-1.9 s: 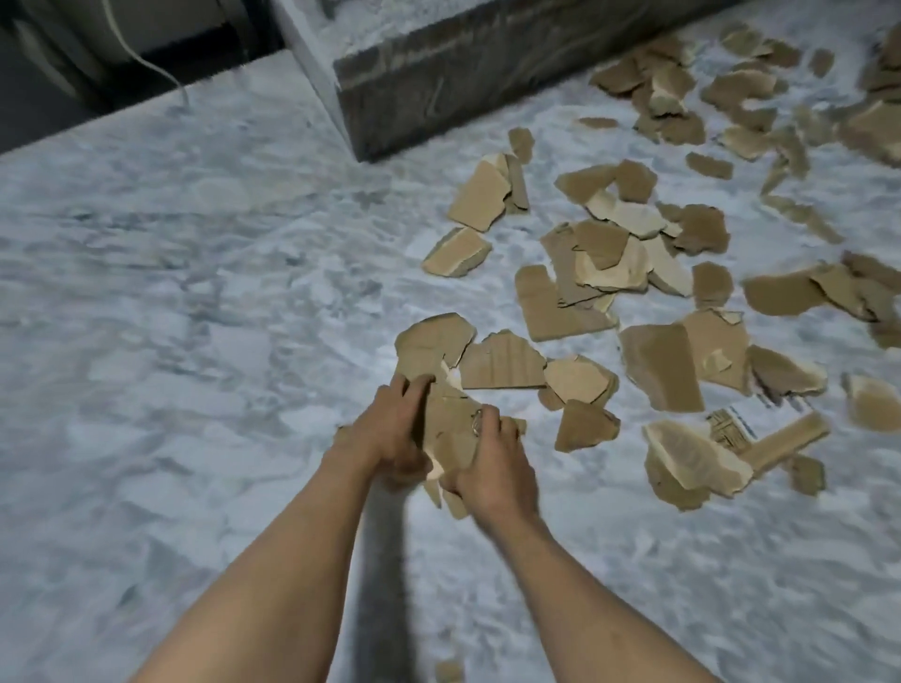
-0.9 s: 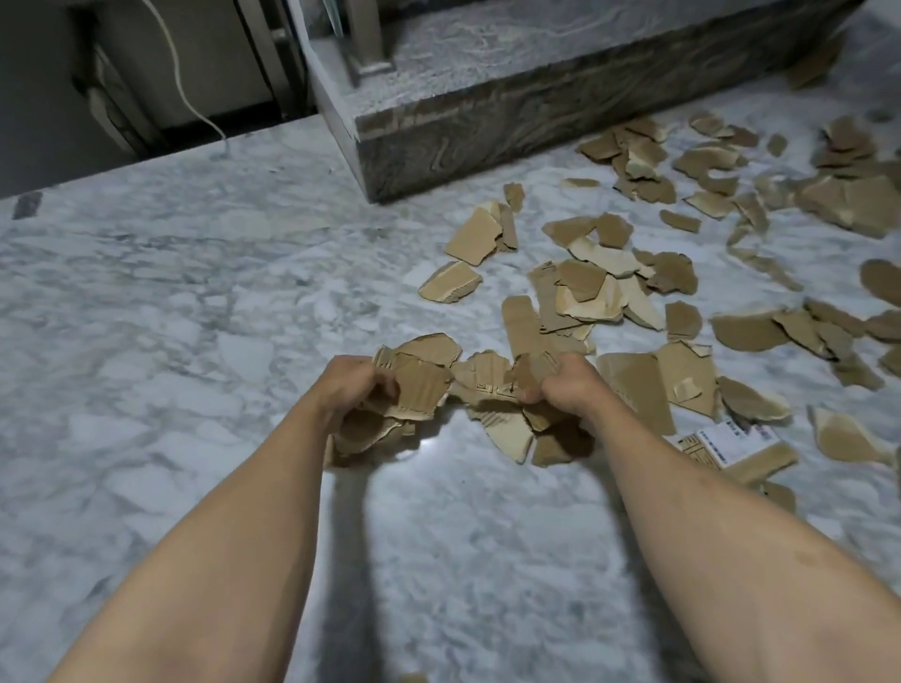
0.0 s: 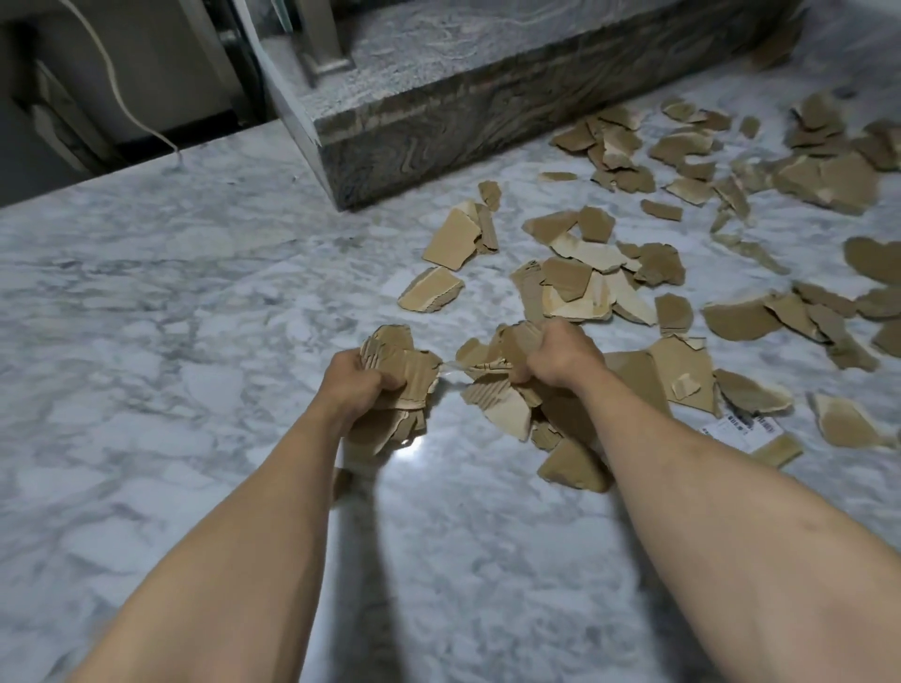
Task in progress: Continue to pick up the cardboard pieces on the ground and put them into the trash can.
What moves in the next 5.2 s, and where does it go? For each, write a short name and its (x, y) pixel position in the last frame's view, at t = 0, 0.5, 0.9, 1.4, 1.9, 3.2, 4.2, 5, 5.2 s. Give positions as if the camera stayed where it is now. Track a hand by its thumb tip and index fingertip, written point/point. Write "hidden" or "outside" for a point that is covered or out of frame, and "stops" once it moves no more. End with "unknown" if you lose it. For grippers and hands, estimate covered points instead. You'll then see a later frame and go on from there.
bunch of torn cardboard pieces: (394, 391) (474, 387) (493, 399) (520, 401) (530, 394) (515, 417) (569, 437) (463, 293) (454, 265)
cardboard stack with white label: (655, 380) (655, 380) (655, 380) (655, 380) (655, 380) (685, 371) (642, 444) (586, 294) (582, 282)
left hand: (401, 386)/(395, 370) (484, 379)/(466, 372) (502, 395)/(491, 373) (487, 388)/(501, 398) (532, 393)/(527, 393) (507, 407)/(492, 404) (588, 450)/(570, 436) (482, 291)/(459, 291) (473, 261)/(450, 270)
right hand: (507, 375)/(532, 332) (555, 450)/(587, 380) (555, 439)/(584, 391) (526, 380)/(544, 369) (555, 354)/(562, 361) (665, 396)/(742, 370) (608, 471)/(658, 460) (568, 306)/(625, 284) (560, 296)/(616, 268)

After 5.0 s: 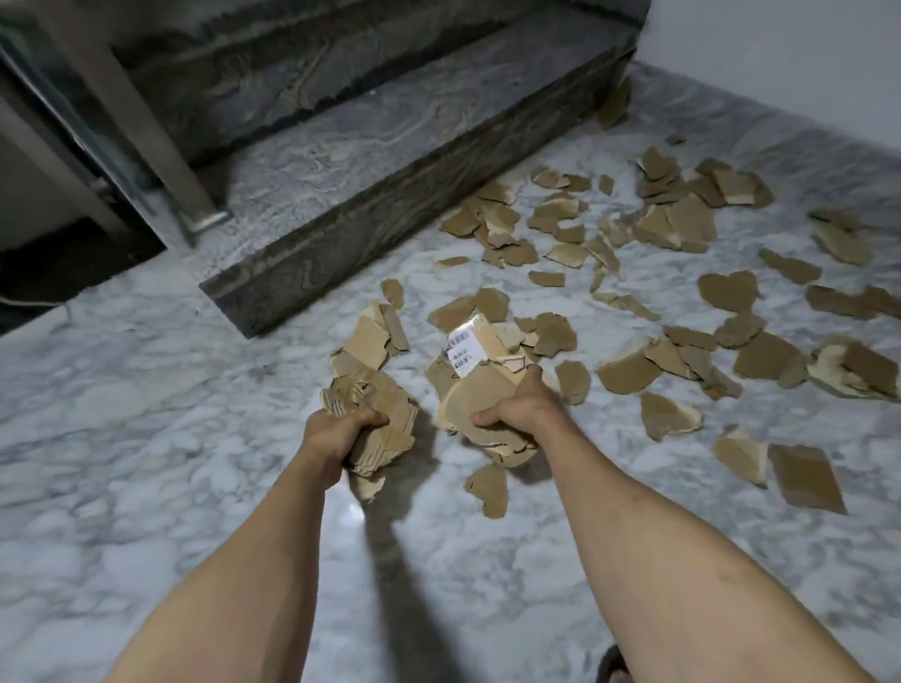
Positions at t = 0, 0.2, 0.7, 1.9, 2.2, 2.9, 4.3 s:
bunch of torn cardboard pieces: (374, 425) (362, 397) (374, 395) (393, 335) (384, 336) (285, 611) (412, 522)
cardboard stack with white label: (487, 397) (484, 379) (463, 386) (473, 351) (489, 328) (426, 406) (487, 493)
left hand: (390, 423)/(372, 420) (378, 391)/(360, 399) (391, 390)/(357, 394) (408, 336)/(370, 327) (400, 339)/(368, 328) (299, 621)/(222, 622) (425, 540)/(401, 507)
right hand: (471, 419)/(519, 377) (464, 405)/(512, 358) (460, 407)/(491, 361) (467, 364)/(489, 326) (479, 334)/(498, 311) (413, 411)/(459, 370) (484, 511)/(492, 470)

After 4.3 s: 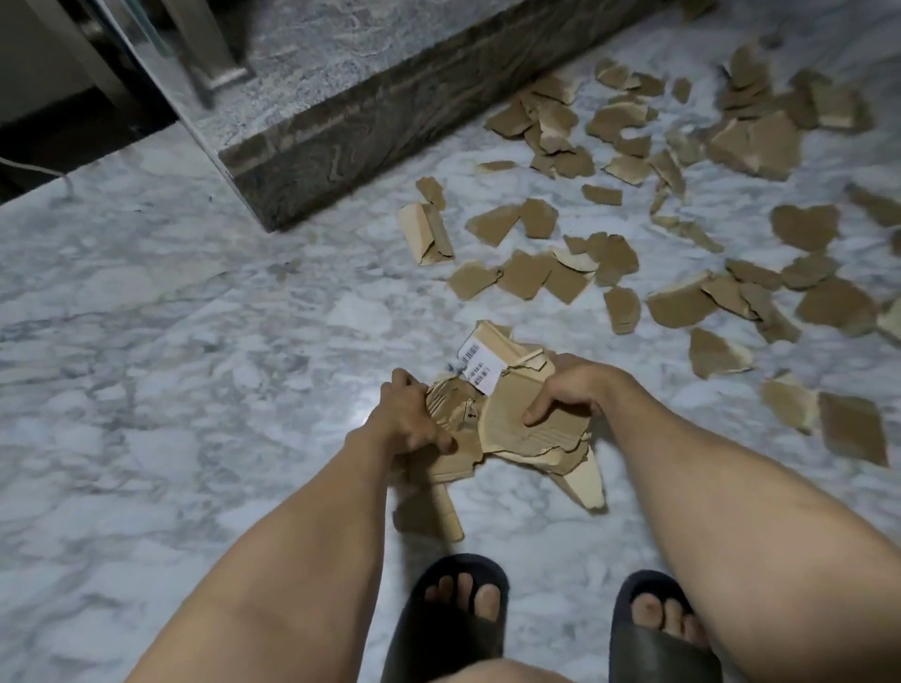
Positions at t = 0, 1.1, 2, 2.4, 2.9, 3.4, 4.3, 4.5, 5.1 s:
bunch of torn cardboard pieces: (443, 434) (389, 428) (354, 566) (408, 452) (467, 343) (488, 350) (702, 366) (699, 370) (706, 387)
cardboard stack with white label: (528, 411) (538, 419) (456, 500) (496, 456) (559, 399) (552, 408) (864, 441) (805, 430) (785, 438)
left hand: (457, 452)/(431, 418) (389, 457)/(375, 441) (358, 626)/(345, 585) (413, 488)/(407, 462) (479, 363)/(462, 350) (507, 369)/(491, 358) (790, 394)/(755, 378) (799, 398)/(744, 371) (763, 401)/(737, 373)
right hand: (523, 428)/(529, 391) (521, 452)/(533, 425) (444, 559)/(450, 472) (483, 491)/(505, 414) (549, 406)/(567, 353) (551, 409)/(555, 361) outside (864, 434)/(888, 421) (844, 439)/(859, 417)

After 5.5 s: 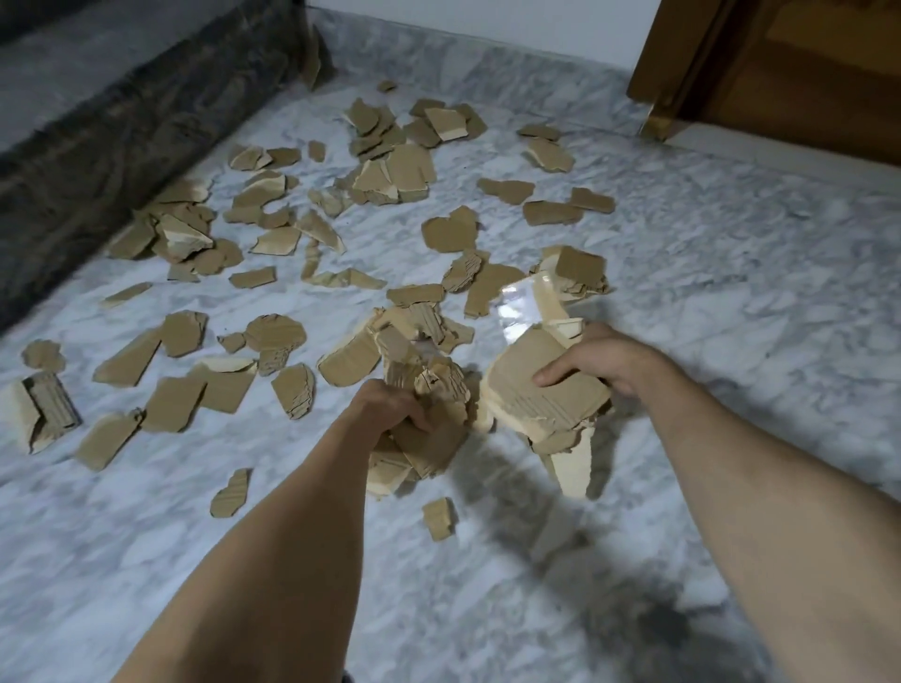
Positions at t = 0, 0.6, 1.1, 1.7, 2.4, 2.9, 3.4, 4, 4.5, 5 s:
bunch of torn cardboard pieces: (422, 420) (361, 402) (353, 407) outside hidden hidden hidden hidden hidden hidden
cardboard stack with white label: (546, 387) (482, 436) (492, 428) outside hidden hidden hidden hidden hidden hidden
pale printed cardboard bunch: (572, 272) (572, 272) (572, 272) (572, 272) (572, 272) (572, 272) (572, 272) (572, 272) (572, 272) (554, 278)
left hand: (433, 432)/(419, 418) (370, 405)/(358, 391) (357, 415)/(351, 398) unknown
right hand: (534, 389)/(540, 351) (454, 446)/(473, 381) (481, 423)/(482, 385) outside unknown

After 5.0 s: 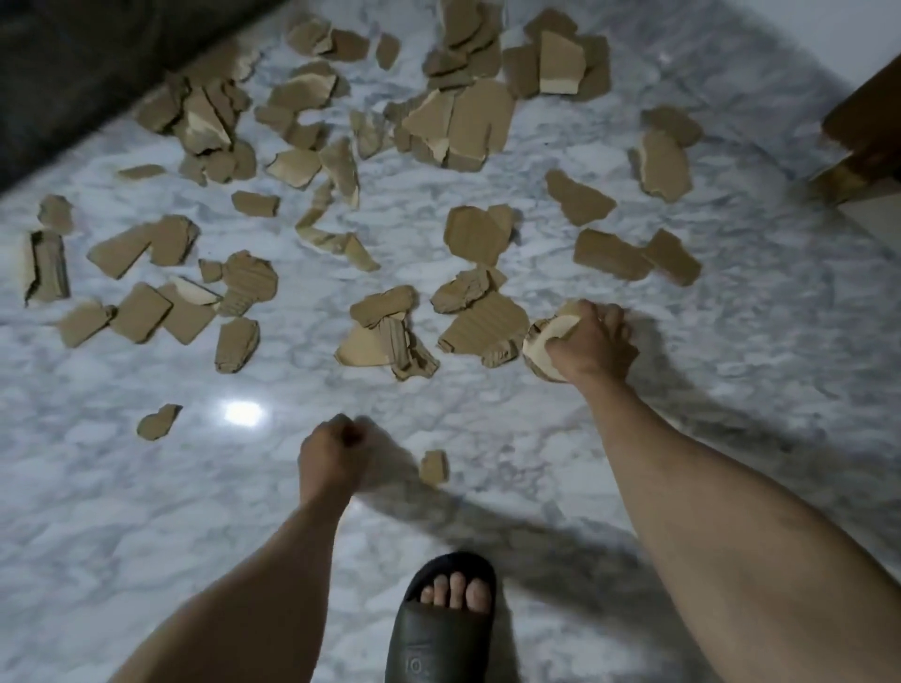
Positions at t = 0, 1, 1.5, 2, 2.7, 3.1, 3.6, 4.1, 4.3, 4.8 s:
pale printed cardboard bunch: (560, 342) (563, 373) (476, 337) (499, 341) (490, 312) (501, 286) (474, 316) (474, 318) (475, 317) (506, 312)
small bunch of brown cardboard scraps: (386, 338) (385, 339) (407, 340) (403, 351) (408, 363) (415, 355) (420, 367) (424, 369) (425, 365) (458, 325)
left hand: (356, 435)/(360, 441) (406, 357)/(409, 353) (428, 347)/(388, 313) (435, 353)/(372, 315) (402, 372)/(381, 377) (422, 323)/(407, 332) (446, 377)/(405, 326) (445, 379)/(412, 332) (450, 358)/(427, 353) (489, 327)/(444, 298)
right hand: (555, 347)/(575, 311) (544, 366)/(578, 345) (459, 356)/(496, 299) (483, 348)/(519, 310) (470, 317)/(503, 289) (481, 284)/(516, 260) (461, 329)/(495, 253) (478, 332)/(478, 235) (475, 333)/(467, 228) (490, 327)/(494, 248)

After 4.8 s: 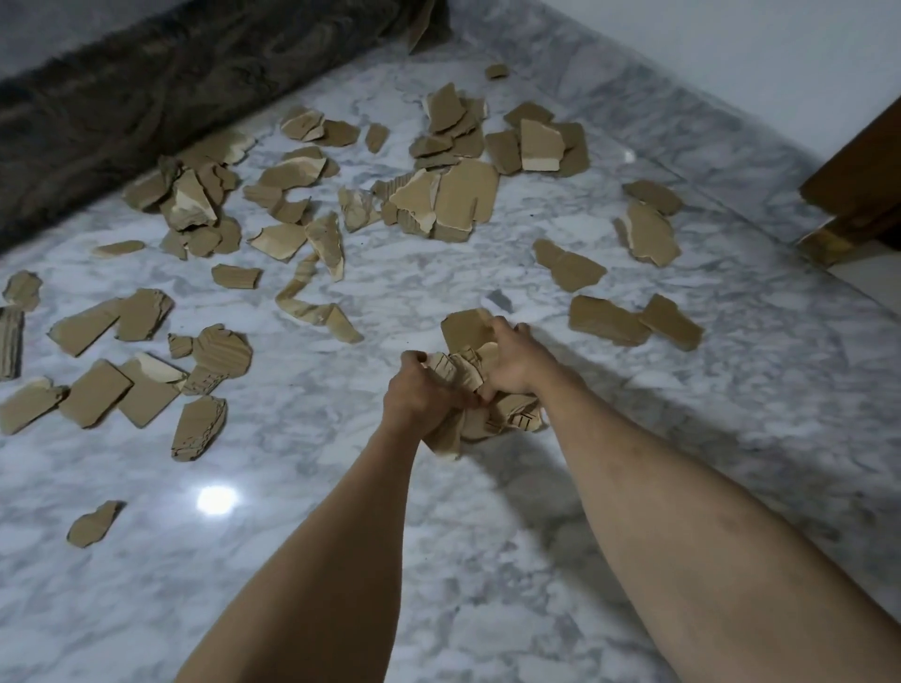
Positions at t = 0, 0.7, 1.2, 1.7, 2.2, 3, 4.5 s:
pale printed cardboard bunch: (500, 383) (645, 391) (687, 341) (629, 358) (671, 321) (613, 353) (648, 250)
small bunch of brown cardboard scraps: (448, 399) (571, 381) (569, 415) (525, 464) (533, 338) (593, 287) (543, 230)
left hand: (482, 400)/(432, 369) (608, 383)/(588, 360) (596, 422)/(571, 409) (535, 485)/(502, 437) (546, 359)/(535, 337) (587, 301)/(583, 274) (566, 230)/(544, 231)
right hand: (483, 400)/(484, 316) (610, 401)/(618, 362) (668, 344)/(685, 318) (623, 355)/(661, 317) (660, 325)/(675, 307) (610, 355)/(632, 303) (637, 240)/(662, 232)

